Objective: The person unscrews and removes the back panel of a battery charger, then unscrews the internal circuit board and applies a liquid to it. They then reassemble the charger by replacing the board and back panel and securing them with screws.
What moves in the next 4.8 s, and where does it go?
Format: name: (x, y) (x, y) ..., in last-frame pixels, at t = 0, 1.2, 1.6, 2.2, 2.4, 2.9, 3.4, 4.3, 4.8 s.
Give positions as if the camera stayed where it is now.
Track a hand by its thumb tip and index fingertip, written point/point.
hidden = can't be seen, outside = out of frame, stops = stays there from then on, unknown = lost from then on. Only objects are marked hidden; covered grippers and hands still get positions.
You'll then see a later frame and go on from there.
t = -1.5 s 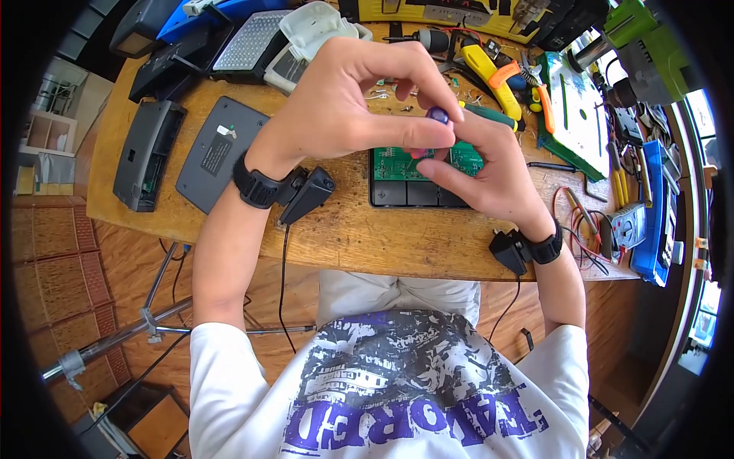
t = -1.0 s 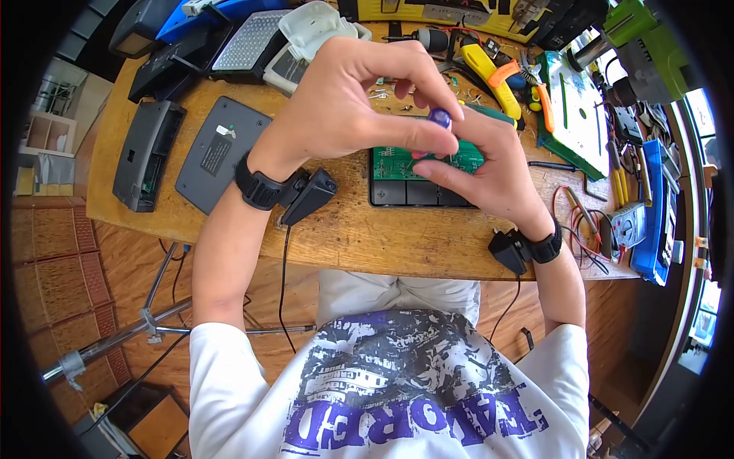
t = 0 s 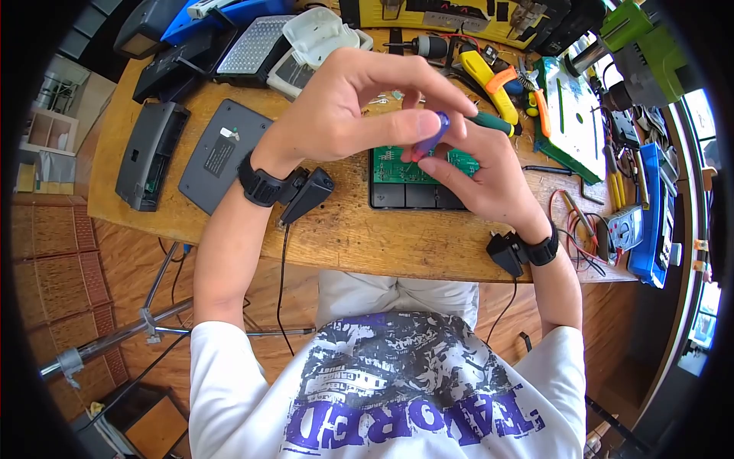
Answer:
purple-handled screwdriver: (429, 139) (438, 136) (438, 142) (437, 140) (455, 125) (452, 118) stops
left hand: (441, 149)/(453, 121) (439, 158)/(451, 128) (442, 164)/(452, 130) (439, 165)/(452, 131) (440, 127)/(434, 110) (402, 173)/(402, 164) (399, 164)/(401, 149) (399, 166)/(397, 154) (368, 58)/(358, 57)
right hand: (422, 167)/(418, 141) (424, 170)/(422, 145) (421, 171)/(425, 143) (423, 167)/(423, 138) (438, 146)/(437, 123) (445, 135)/(447, 112) (441, 137)/(445, 118) stops

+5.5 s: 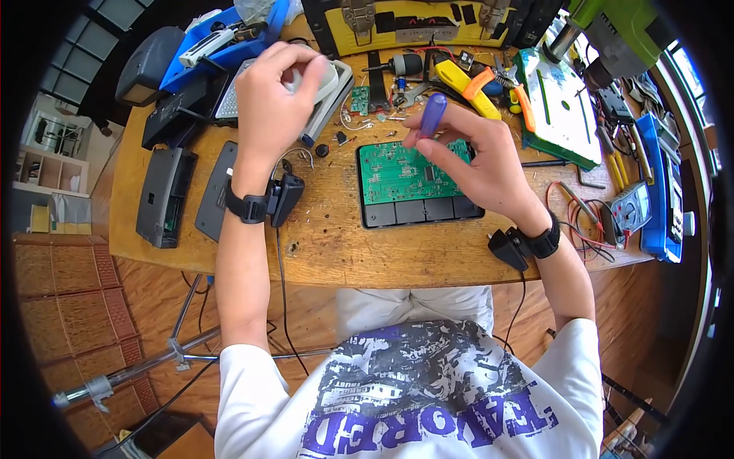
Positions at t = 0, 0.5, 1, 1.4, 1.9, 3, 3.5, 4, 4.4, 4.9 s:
purple-handled screwdriver: (429, 126) (388, 112) (391, 116) (390, 122) (378, 110) (393, 121) (394, 120) (389, 117) (392, 116) (396, 116)
left hand: (320, 65)/(319, 62) (384, 98)/(395, 75) (387, 101)/(397, 82) (385, 107)/(399, 89) (388, 122)/(387, 89) (387, 117)/(398, 94) (397, 125)/(403, 102) (392, 119)/(400, 96) (388, 114)/(398, 95) (396, 124)/(403, 97)
right hand: (421, 144)/(410, 121) (386, 133)/(384, 118) (389, 136)/(387, 119) (391, 139)/(384, 125) (387, 145)/(383, 127) (389, 145)/(387, 121) (392, 146)/(391, 124) stops

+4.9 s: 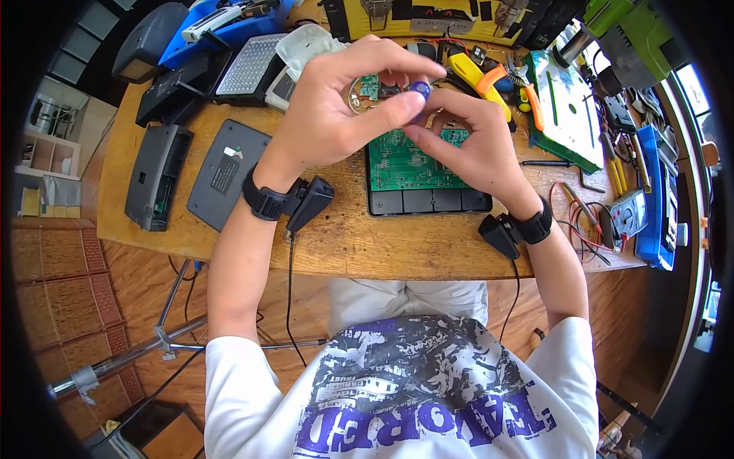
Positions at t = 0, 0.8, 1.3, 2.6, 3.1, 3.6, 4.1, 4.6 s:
purple-handled screwdriver: (416, 100) (440, 85) hidden (459, 74) (471, 110) (476, 99) stops
left hand: (418, 107)/(427, 81) (393, 144)/(394, 132) (394, 145)/(397, 137) (309, 55)/(301, 53) (320, 56)/(309, 51) (390, 184)/(412, 123) (388, 169)/(406, 120) (391, 156)/(405, 123)
right hand: (411, 136)/(409, 110) (432, 107)/(430, 84) unknown

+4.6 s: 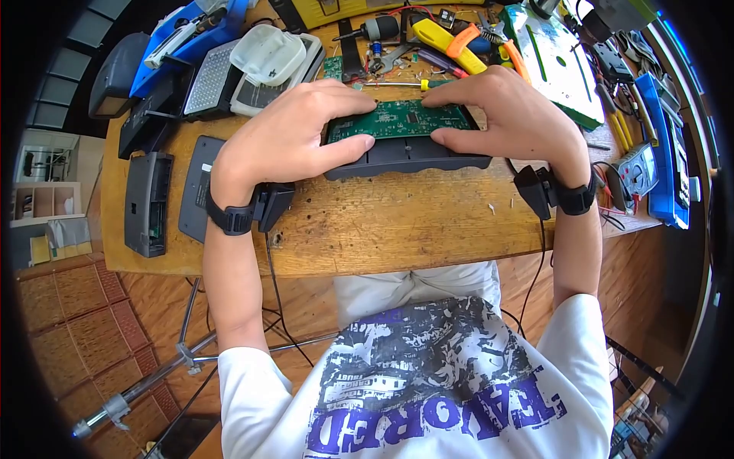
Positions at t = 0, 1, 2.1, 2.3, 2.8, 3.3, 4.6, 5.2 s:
green and yellow screwdriver: (429, 85) (429, 85) (429, 85) (429, 85) (429, 85) (434, 66) (536, 42) (510, 55)
black charger housing with green circuit board: (404, 137) (400, 159) stops
left hand: (359, 144)/(370, 105) (360, 182)/(376, 121) (361, 185)/(367, 120) (366, 180)/(367, 121) (296, 141)/(286, 104) (257, 68)/(255, 62) (409, 106)/(417, 68) (409, 121)/(419, 84)
right hand: (440, 134)/(438, 102) (441, 156)/(446, 139) (439, 180)/(427, 114) (438, 183)/(427, 114) (475, 97)/(467, 75) (476, 87)/(481, 68) (557, 40)/(540, 20) (549, 51)/(527, 27)

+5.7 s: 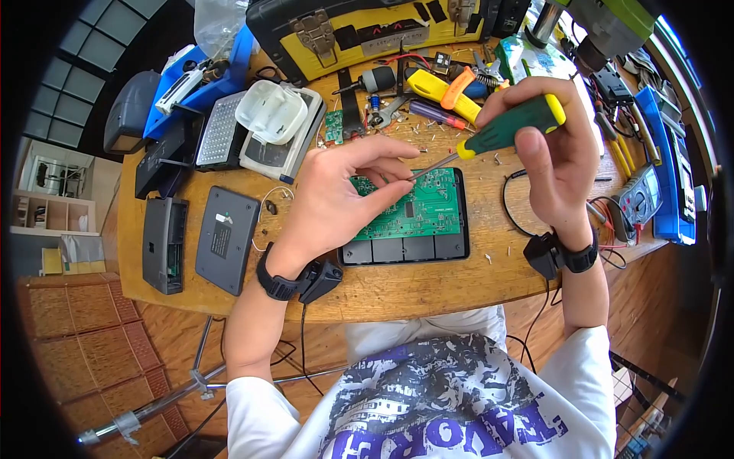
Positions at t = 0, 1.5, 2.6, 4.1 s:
purple-handled screwdriver: (445, 118) (434, 121) (477, 142) (346, 144)
green and yellow screwdriver: (482, 142) (430, 153) stops
small screw: (413, 178) hidden (407, 170) (344, 183)
left hand: (402, 185)/(412, 152) (376, 159)/(378, 136) (397, 176)/(404, 142) (333, 185)/(344, 163)
right hand: (518, 135)/(510, 87) (441, 132)/(450, 122) (463, 148)/(464, 133) (342, 167)/(342, 138)

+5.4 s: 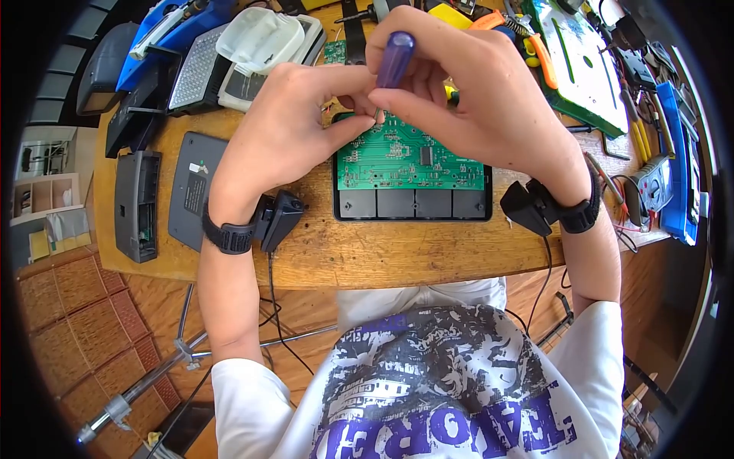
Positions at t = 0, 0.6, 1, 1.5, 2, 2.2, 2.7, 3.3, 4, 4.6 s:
purple-handled screwdriver: (391, 72) (387, 75) (355, 52) (364, 52) (369, 70) (367, 61) (364, 55) (359, 64) (365, 69) (361, 56)
left hand: (368, 120)/(373, 94) (373, 112)/(386, 64) (363, 67)/(364, 18) (374, 71)/(366, 21) (370, 76)/(378, 32) (363, 61)/(372, 26) (365, 55)/(371, 17) (364, 63)/(369, 19) (369, 71)/(378, 34) (374, 66)/(374, 24)
right hand: (381, 101)/(388, 57) (374, 100)/(378, 62) (354, 96)/(368, 61) (351, 108)/(371, 80) (362, 113)/(379, 83) (355, 113)/(382, 86) (361, 102)/(369, 68) (363, 111)/(366, 77) (364, 113)/(368, 80) (360, 111)/(362, 77)

